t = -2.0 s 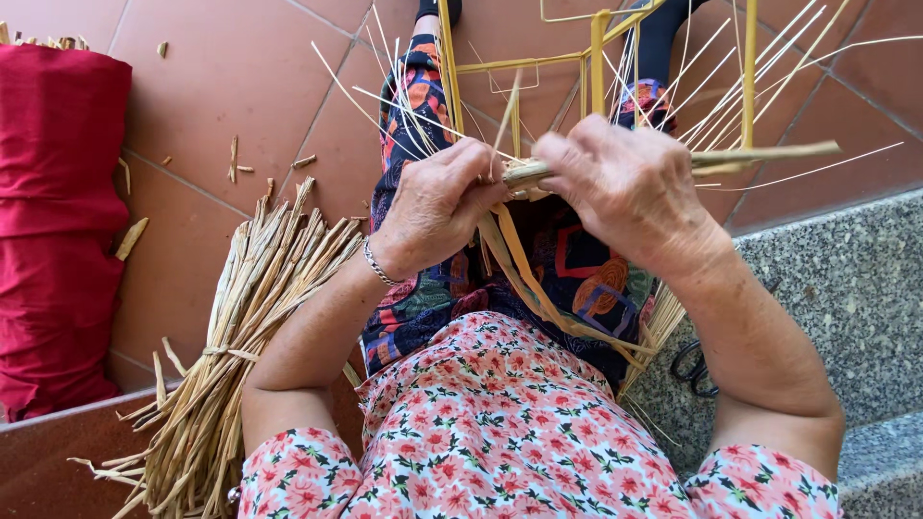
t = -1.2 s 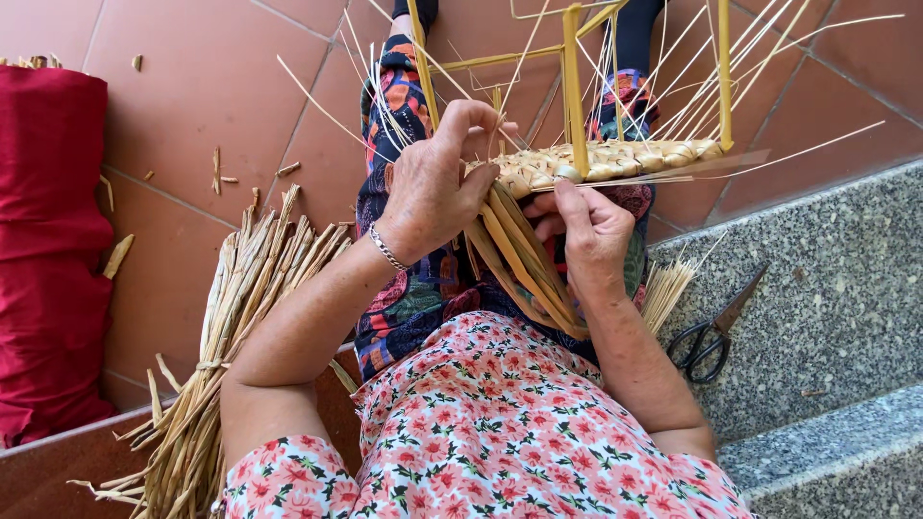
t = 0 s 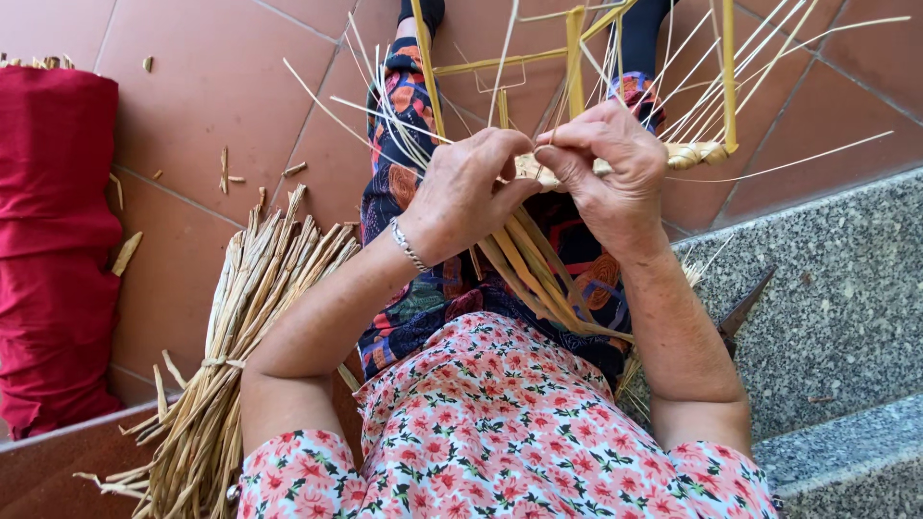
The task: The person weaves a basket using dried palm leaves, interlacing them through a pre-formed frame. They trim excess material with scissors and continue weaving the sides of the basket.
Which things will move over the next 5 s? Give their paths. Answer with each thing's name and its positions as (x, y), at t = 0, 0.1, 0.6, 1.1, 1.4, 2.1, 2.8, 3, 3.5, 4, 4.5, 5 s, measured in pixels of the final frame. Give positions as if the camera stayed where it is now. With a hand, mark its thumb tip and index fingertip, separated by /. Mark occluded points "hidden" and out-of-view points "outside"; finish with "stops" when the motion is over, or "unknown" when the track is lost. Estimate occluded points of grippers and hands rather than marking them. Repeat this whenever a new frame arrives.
partly woven basket on yellow wire frame: (574, 115) (577, 105) (594, 142) (592, 142) (586, 138) (582, 115) (569, 117) (573, 120) (579, 155) (570, 124) (567, 128) (569, 142)
dried palm leaf weaving strands: (531, 259) (532, 255) (523, 219) (553, 200) (561, 186) (571, 185) (545, 168) (534, 172) (525, 233) (526, 228) (535, 237) (549, 213)
left hand: (532, 179)/(523, 156) (542, 171)/(528, 154) (551, 163)/(547, 155) (520, 221)/(551, 182) (553, 231)/(546, 182) (546, 202)/(536, 163) (518, 215)/(508, 204) (514, 197)/(494, 191) (529, 173)/(512, 162) (526, 172)/(538, 113) (523, 181)/(529, 156) (517, 180)/(538, 163)
right hand: (534, 151)/(545, 139) (541, 145)/(558, 129) (511, 252)/(524, 217) (584, 190)/(576, 171) (594, 175)/(609, 174) (581, 145)/(562, 169) (534, 177)/(571, 146) (531, 163)/(583, 159) (536, 211)/(543, 229) (545, 168)/(556, 154) (557, 172)/(568, 159) (565, 245)/(573, 217)

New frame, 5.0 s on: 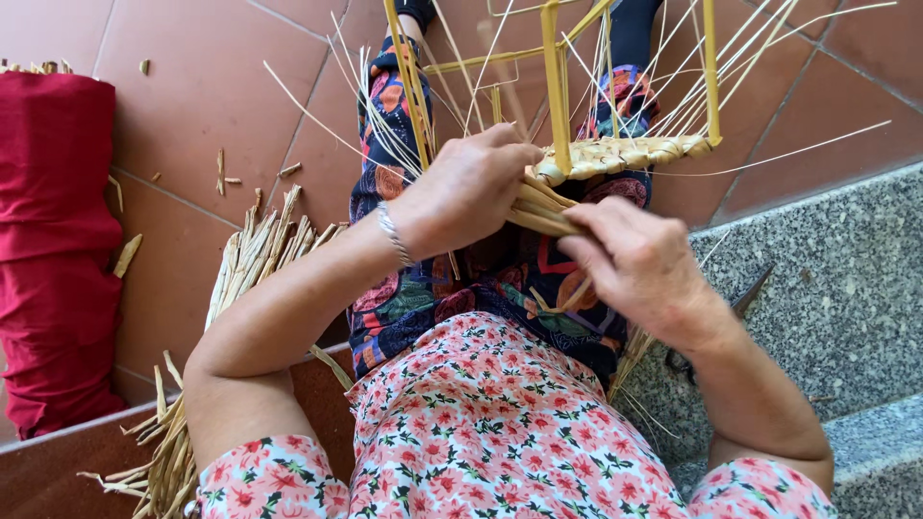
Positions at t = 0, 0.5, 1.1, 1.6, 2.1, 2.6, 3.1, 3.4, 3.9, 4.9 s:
partly woven basket on yellow wire frame: (562, 137) (556, 134) (552, 121) (566, 131) (564, 133) (553, 122) (544, 120) (548, 118) (545, 115) (535, 110)
dried palm leaf weaving strands: (545, 211) (564, 200) (570, 206) (556, 206) (563, 205) (580, 170) (590, 141) (593, 132) (591, 121) (525, 86)
left hand: (512, 178)/(532, 160) (547, 220)/(535, 173) (522, 211)/(520, 197) (537, 139)/(525, 132) (542, 143)/(532, 119) (508, 133)/(479, 85) (541, 168)/(534, 159) (536, 171)/(531, 162) (533, 161)/(529, 161) (522, 131)/(503, 110)
right hand: (564, 242)/(570, 213) (576, 178)/(600, 172) (531, 153)/(571, 144) (554, 170)/(582, 185) (567, 241)/(586, 209) (595, 146)/(614, 144) (612, 132)/(633, 115) (556, 169)/(572, 159) (548, 161)/(561, 168) (552, 142)/(554, 122)

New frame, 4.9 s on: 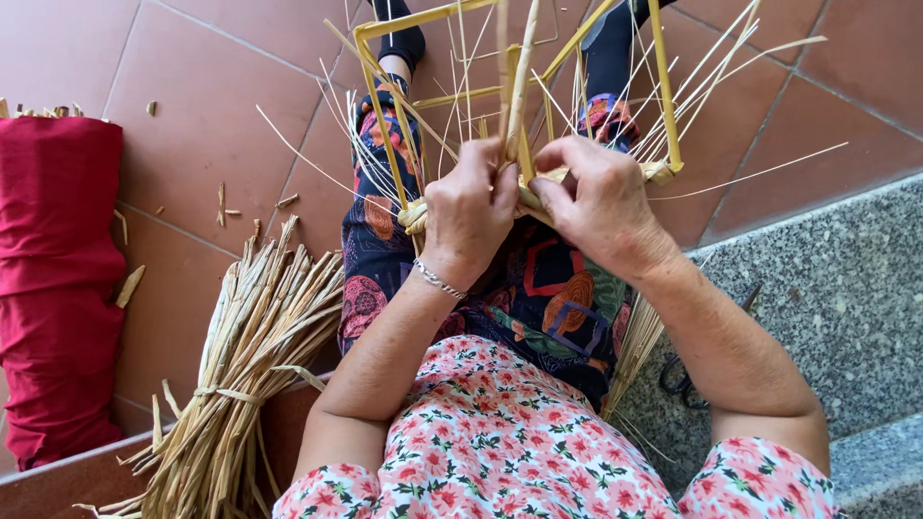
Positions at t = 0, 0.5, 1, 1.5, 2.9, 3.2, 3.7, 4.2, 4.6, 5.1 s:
partly woven basket on yellow wire frame: (526, 144) (523, 145) (513, 107) (525, 102) (501, 80) (504, 87) (489, 107) (495, 106) (492, 114) (485, 117)
dried palm leaf weaving strands: (516, 123) (503, 98) (535, 83) (577, 128) (622, 122) (612, 154) (561, 189) (551, 209) (518, 224) (522, 231)
left hand: (514, 162)/(497, 143) (520, 209)/(511, 192) (523, 184)/(518, 165) (536, 197)/(542, 181) (391, 131)/(399, 124) (390, 141)/(404, 139) (391, 157)/(384, 146) (493, 188)/(511, 158) (506, 176)/(505, 161) (513, 168)/(498, 156)
right hand: (542, 174)/(544, 155) (522, 147)/(514, 128) (569, 125)/(585, 117) (611, 150)/(607, 152) (658, 102)/(654, 103) (636, 136)/(613, 152) (580, 184)/(583, 187) (572, 217)/(574, 212) (515, 255)/(515, 246) (556, 178)/(544, 185)

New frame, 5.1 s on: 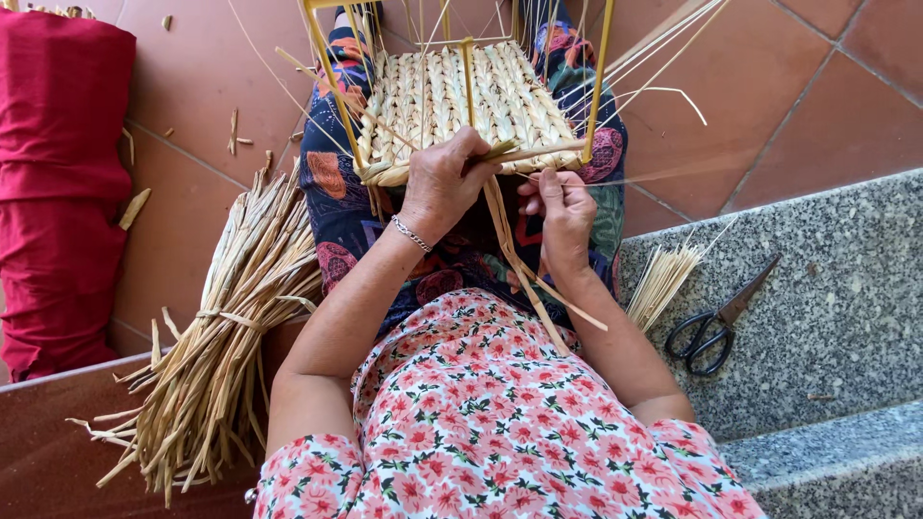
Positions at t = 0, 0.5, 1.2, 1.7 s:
partly woven basket on yellow wire frame: (469, 104) (463, 106) (455, 100) (434, 110)
dried palm leaf weaving strands: (505, 231) (521, 248) (513, 240) (498, 233)
left hand: (497, 163)/(481, 151) (506, 174)/(503, 146) (499, 142)/(495, 140) (504, 126)/(495, 89)
right hand: (545, 171)/(533, 176) (500, 156)/(511, 144) (507, 158)/(527, 171) (501, 173)/(493, 156)

